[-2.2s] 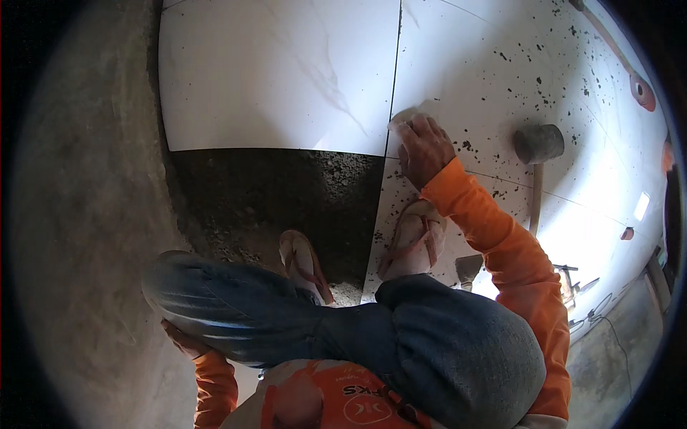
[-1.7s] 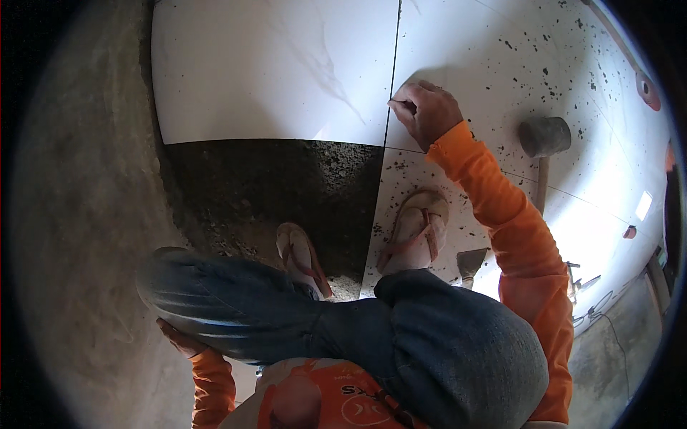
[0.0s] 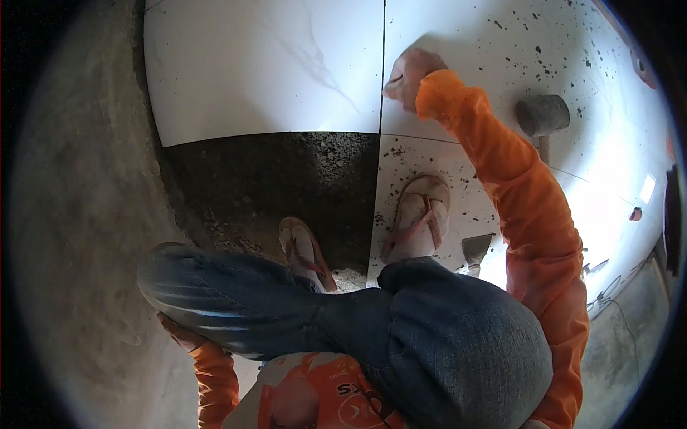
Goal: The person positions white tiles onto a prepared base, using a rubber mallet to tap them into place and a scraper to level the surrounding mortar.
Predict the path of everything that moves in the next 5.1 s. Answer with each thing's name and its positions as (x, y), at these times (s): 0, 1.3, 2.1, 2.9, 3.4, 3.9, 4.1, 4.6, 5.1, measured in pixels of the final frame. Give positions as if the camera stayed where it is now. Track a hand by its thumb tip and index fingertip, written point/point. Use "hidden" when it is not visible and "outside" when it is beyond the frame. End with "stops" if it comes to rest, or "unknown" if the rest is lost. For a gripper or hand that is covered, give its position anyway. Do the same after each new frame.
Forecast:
rubber mallet with wooden handle: (543, 129) (536, 140) (537, 136) (540, 63) (154, 110) (141, 83) (153, 79) (139, 70) (123, 61)
left hand: (157, 313)/(167, 296) (396, 40)/(382, 0) (364, 285)/(381, 263) (197, 134)/(217, 135) (207, 119)/(223, 127) (213, 121)/(226, 126) stops
right hand: (389, 87)/(402, 88) (527, 166)/(544, 165) (532, 165)/(545, 162) (532, 159)/(536, 189) (211, 125)/(239, 119) (189, 86)/(227, 80) (200, 70)/(232, 70) (192, 66)/(231, 68) (180, 63)/(211, 64)

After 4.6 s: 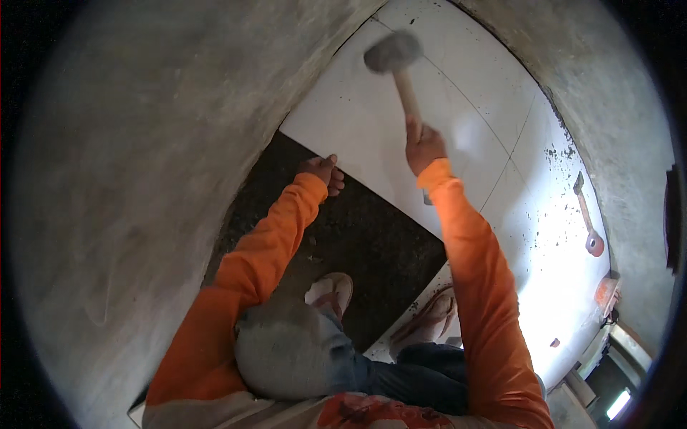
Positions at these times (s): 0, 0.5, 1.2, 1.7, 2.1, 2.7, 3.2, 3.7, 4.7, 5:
rubber mallet with wooden handle: (400, 77) (470, 86) (436, 81) (423, 45) (507, 85) (521, 314) (536, 318) stops
large white marble-look tile: (413, 102) (413, 102) (413, 102) (413, 102) (413, 102) (413, 102) (431, 112) (430, 109) (471, 163) (491, 180)
left hand: (336, 154)/(336, 166) (335, 153)/(333, 166) (331, 156)/(330, 169) (339, 153)/(335, 168) (343, 157)/(342, 170) (354, 159)/(362, 174) (342, 159)/(349, 173) (343, 156)/(344, 162) (420, 252)/(421, 256) (448, 270)/(444, 282)
right hand: (406, 118)/(414, 145) (411, 110)/(411, 129) (391, 110)/(391, 127) (401, 79)/(402, 99) (496, 134)/(494, 139) (503, 325)/(491, 337) (496, 188)/(489, 200) (495, 187)/(478, 203) (530, 252)/(513, 268) (540, 264)/(523, 281)

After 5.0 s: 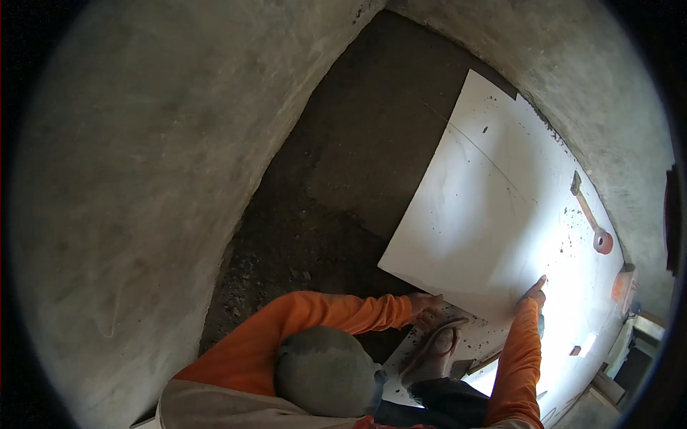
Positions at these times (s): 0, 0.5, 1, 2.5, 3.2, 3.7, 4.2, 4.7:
large white marble-look tile: (481, 198) (489, 198) (503, 203) (463, 71) stops
metal scraper: (460, 369) (460, 369) (460, 369) (460, 369) (454, 363) (509, 285) (425, 140) (425, 130)
left hand: (442, 295)/(441, 308) (390, 258)/(391, 263) (410, 259)/(410, 263) (373, 164)/(365, 136) (341, 152)/(336, 126) (328, 187)/(318, 160) (316, 217)/(289, 199) (318, 219)/(292, 201)
right hand: (545, 274)/(531, 295) (546, 280)/(535, 298) (539, 356)/(548, 355) (497, 359)/(491, 365) (441, 365)/(457, 362) (506, 320)/(511, 307) (429, 177)/(443, 167) (434, 174)/(448, 157)

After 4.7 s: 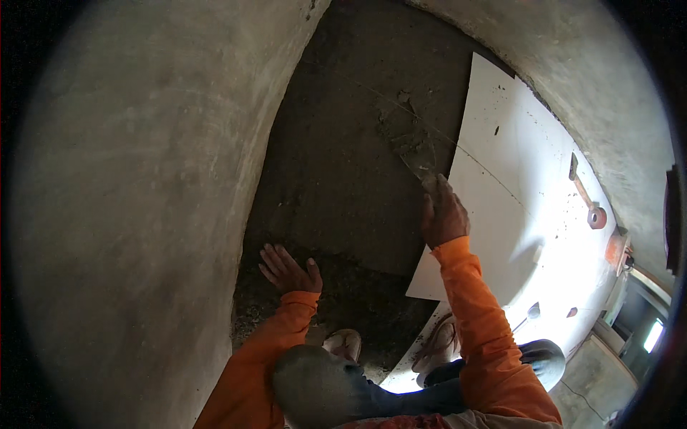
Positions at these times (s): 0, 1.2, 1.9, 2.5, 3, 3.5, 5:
metal scraper: (421, 163) (384, 25) (396, 21) (375, 14) (404, 31) (383, 28) (399, 48)
right hand: (430, 199)/(444, 174) (390, 31)/(395, 19) (402, 31)/(416, 23) (388, 23)/(395, 21) (414, 45)/(415, 35) (392, 35)/(402, 31) (406, 56)/(410, 43)

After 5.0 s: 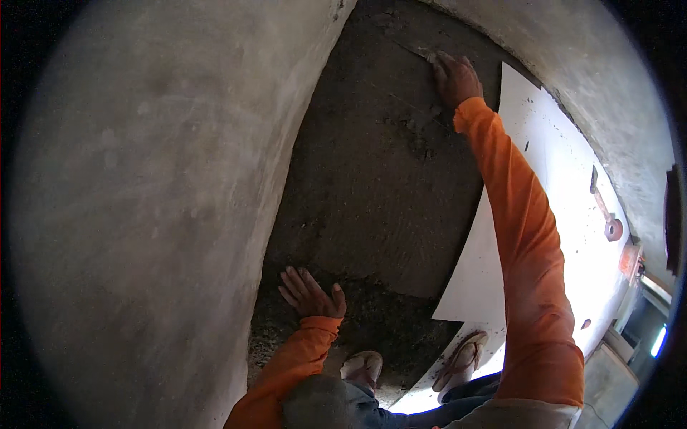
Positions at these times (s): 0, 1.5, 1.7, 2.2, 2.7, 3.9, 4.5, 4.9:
metal scraper: (423, 54) (417, 41) (413, 46) (406, 59) (398, 72) (367, 66) (370, 77) (392, 79)
right hand: (430, 62)/(433, 49) (430, 56)/(433, 40) (389, 27)/(397, 22) (362, 31)/(370, 25) (397, 69)/(398, 53) (397, 75)/(385, 51) (385, 88)/(380, 67) (410, 106)/(404, 78)

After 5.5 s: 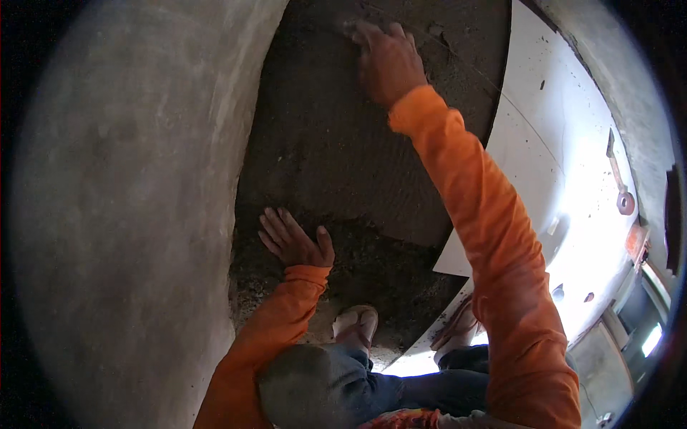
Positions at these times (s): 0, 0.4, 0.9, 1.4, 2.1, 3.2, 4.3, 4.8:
metal scraper: (346, 27) (330, 30) (294, 123) (296, 157) (369, 13) (410, 22) (365, 101) (402, 87)
right hand: (361, 60)/(350, 36) (350, 56)/(341, 23) (325, 131)/(303, 105) (329, 172)/(315, 143) (393, 36)/(398, 21) (429, 78)/(425, 53) (409, 130)/(394, 109) (410, 148)/(402, 123)

